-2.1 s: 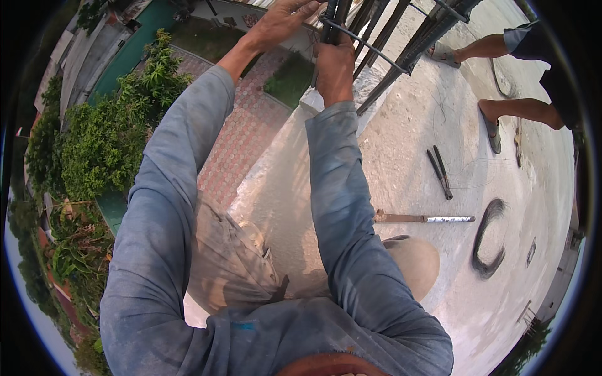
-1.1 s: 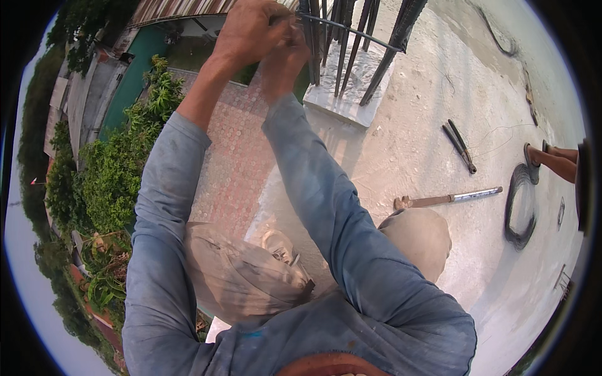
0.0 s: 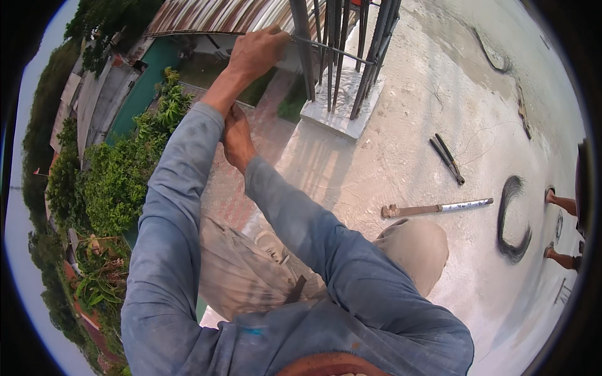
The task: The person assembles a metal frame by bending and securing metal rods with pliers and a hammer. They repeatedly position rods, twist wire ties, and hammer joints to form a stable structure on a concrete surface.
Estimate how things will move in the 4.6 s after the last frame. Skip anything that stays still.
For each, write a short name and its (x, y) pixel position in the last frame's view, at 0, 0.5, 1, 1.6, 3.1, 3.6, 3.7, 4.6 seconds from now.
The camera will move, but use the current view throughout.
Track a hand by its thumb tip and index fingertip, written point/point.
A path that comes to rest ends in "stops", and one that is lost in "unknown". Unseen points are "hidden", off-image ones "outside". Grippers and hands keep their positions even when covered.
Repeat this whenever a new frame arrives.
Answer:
thin tie wire strand: (279, 49) (288, 51) outside (475, 122) (389, 144) stops
left hand: (284, 44)/(285, 40) (289, 41)/(286, 41) (332, 16)/(345, 5) (419, 102)/(416, 105) (316, 91)/(311, 81) (321, 74)/(318, 74) (323, 74)/(320, 73) (310, 78)/(311, 80)
right hand: (224, 100)/(213, 102) (265, 84)/(261, 90) (454, 15)/(418, 16) (523, 183)/(499, 143) (419, 221)/(416, 219) (422, 221)/(420, 219) (429, 212)/(428, 209) (438, 246)/(444, 241)

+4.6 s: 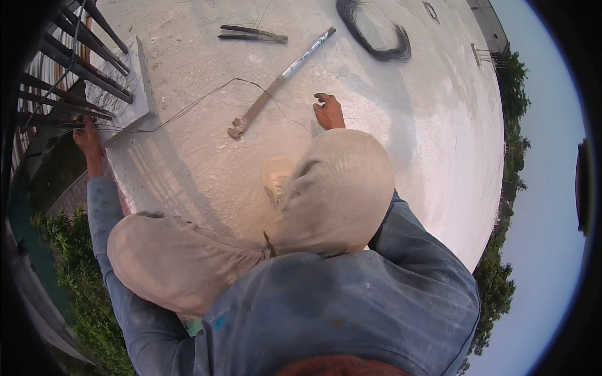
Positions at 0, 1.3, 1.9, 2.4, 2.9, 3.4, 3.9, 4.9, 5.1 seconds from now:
long-handled steel pincers: hidden (399, 108) hidden (44, 106) (64, 147) (55, 166) (41, 181) (27, 188) (27, 188)
left hand: (87, 113)/(90, 112) (72, 101)/(73, 95) (32, 124)/(42, 98) (34, 115)/(42, 119) (35, 132)/(33, 126) (31, 146)/(30, 139) (75, 245)/(78, 230) (42, 258)/(35, 259) (51, 267)/(38, 262)
right hand: (316, 105)/(317, 97) (398, 106)/(391, 96) (55, 71)/(55, 57) (56, 110)/(54, 104) (70, 166)/(68, 165) (53, 177)/(55, 172) (35, 189)/(36, 204) unknown

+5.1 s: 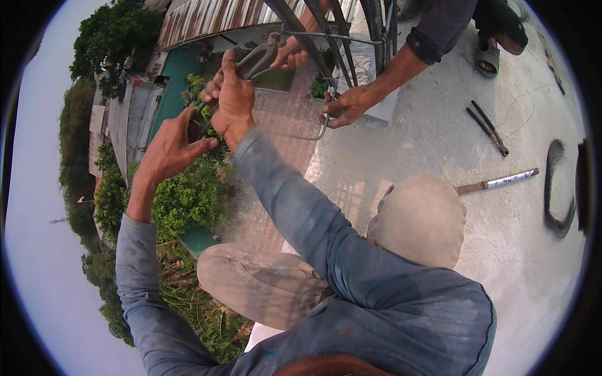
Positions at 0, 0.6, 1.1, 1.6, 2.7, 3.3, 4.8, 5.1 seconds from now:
long-handled steel pincers: (246, 68) (243, 61) (239, 70) (240, 75) (285, 59) (264, 77) (272, 67) (277, 62)
left hand: (210, 136)/(198, 119) (210, 113)/(203, 101) (220, 113)/(226, 107) (221, 114)/(236, 127) (295, 102)/(296, 96) (255, 119)/(271, 125) (265, 111)/(263, 108) (273, 102)/(271, 100)
right hand: (233, 50)/(223, 72) (224, 46)/(223, 65) (247, 52)/(223, 60) (248, 51)/(230, 59) (269, 54)/(276, 66) (259, 55)/(246, 68) (251, 51)/(260, 60) (255, 50)/(265, 62)

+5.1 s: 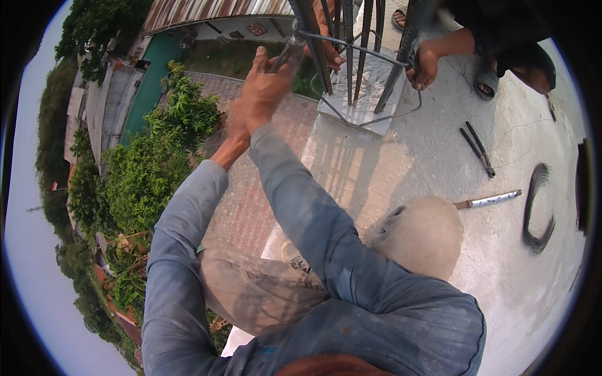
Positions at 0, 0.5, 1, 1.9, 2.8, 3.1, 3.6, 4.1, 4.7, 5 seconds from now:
long-handled steel pincers: (280, 62) (275, 72) (284, 75) (264, 82) (263, 85) (259, 72) (246, 119) (426, 198) (433, 213) (431, 206)
rectangular steel rebar stirrup: (367, 85) (367, 85) (367, 85) (367, 85) (367, 85) (367, 85) (367, 85) (310, 105) (357, 97) (357, 93)
left hand: (269, 105)/(266, 102) (263, 127)/(252, 120) (271, 141)/(275, 133) (260, 140)/(253, 142) (252, 142)/(251, 138) (236, 127)/(227, 120) (289, 184)/(289, 164) (298, 69)/(299, 64) (304, 48)/(316, 52) (315, 54)/(316, 54)
right hand: (261, 48)/(268, 62) (248, 60)/(257, 74) (273, 66)/(272, 79) (265, 54)/(256, 75) (265, 64)/(261, 75) (249, 57)/(242, 67) (239, 131)/(255, 132) (426, 206)/(430, 198) (429, 223)/(434, 215) (427, 216)/(435, 207)

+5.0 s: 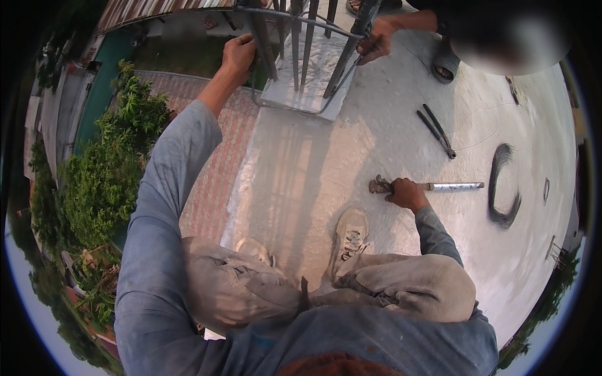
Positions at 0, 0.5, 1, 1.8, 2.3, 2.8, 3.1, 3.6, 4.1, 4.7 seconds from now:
long-handled steel pincers: (391, 189) (391, 190) (387, 191) (389, 205) stops
rectangular steel rebar stirrup: (307, 68) (319, 65) (325, 66) (311, 62) (316, 66) (320, 63) (321, 59) (315, 39) (304, 42) (327, 42)
left hand: (263, 38)/(264, 38) (268, 30)/(265, 27) (260, 64)/(259, 60) (255, 59)/(256, 58) (248, 45)/(247, 44) (248, 41)/(247, 40) (246, 34)/(246, 32) (244, 25)/(248, 23) (248, 26)/(253, 26) (248, 32)/(252, 31)
right hand: (387, 199)/(395, 190) (384, 201)/(391, 193) (386, 196)/(390, 189) (388, 196)/(396, 195) (386, 188)/(393, 185) (390, 180)/(400, 180) (405, 176)/(413, 177) stops

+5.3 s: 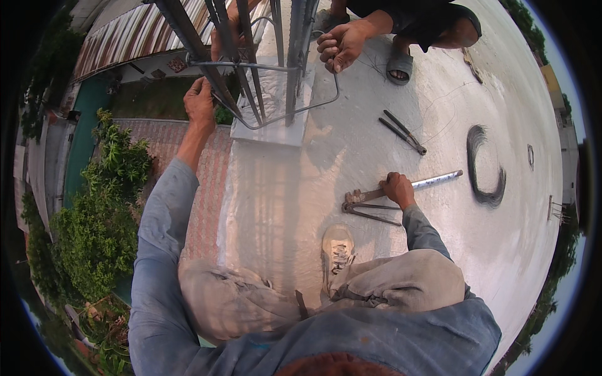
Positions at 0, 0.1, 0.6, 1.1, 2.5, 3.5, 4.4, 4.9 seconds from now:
left hand: (208, 76)/(213, 76) (207, 77)/(212, 76) (207, 78)/(213, 79) (212, 78)/(219, 88) (209, 84)/(217, 87) (210, 105)/(229, 111) (217, 108)/(237, 112) (186, 93)/(215, 80)
right hand: (381, 182)/(389, 182) (381, 182)/(389, 182) (381, 182)/(388, 181) (383, 180)/(390, 180) (381, 156)/(381, 154) (288, 118)/(283, 131) (314, 102)/(310, 109) (321, 114)/(317, 114)

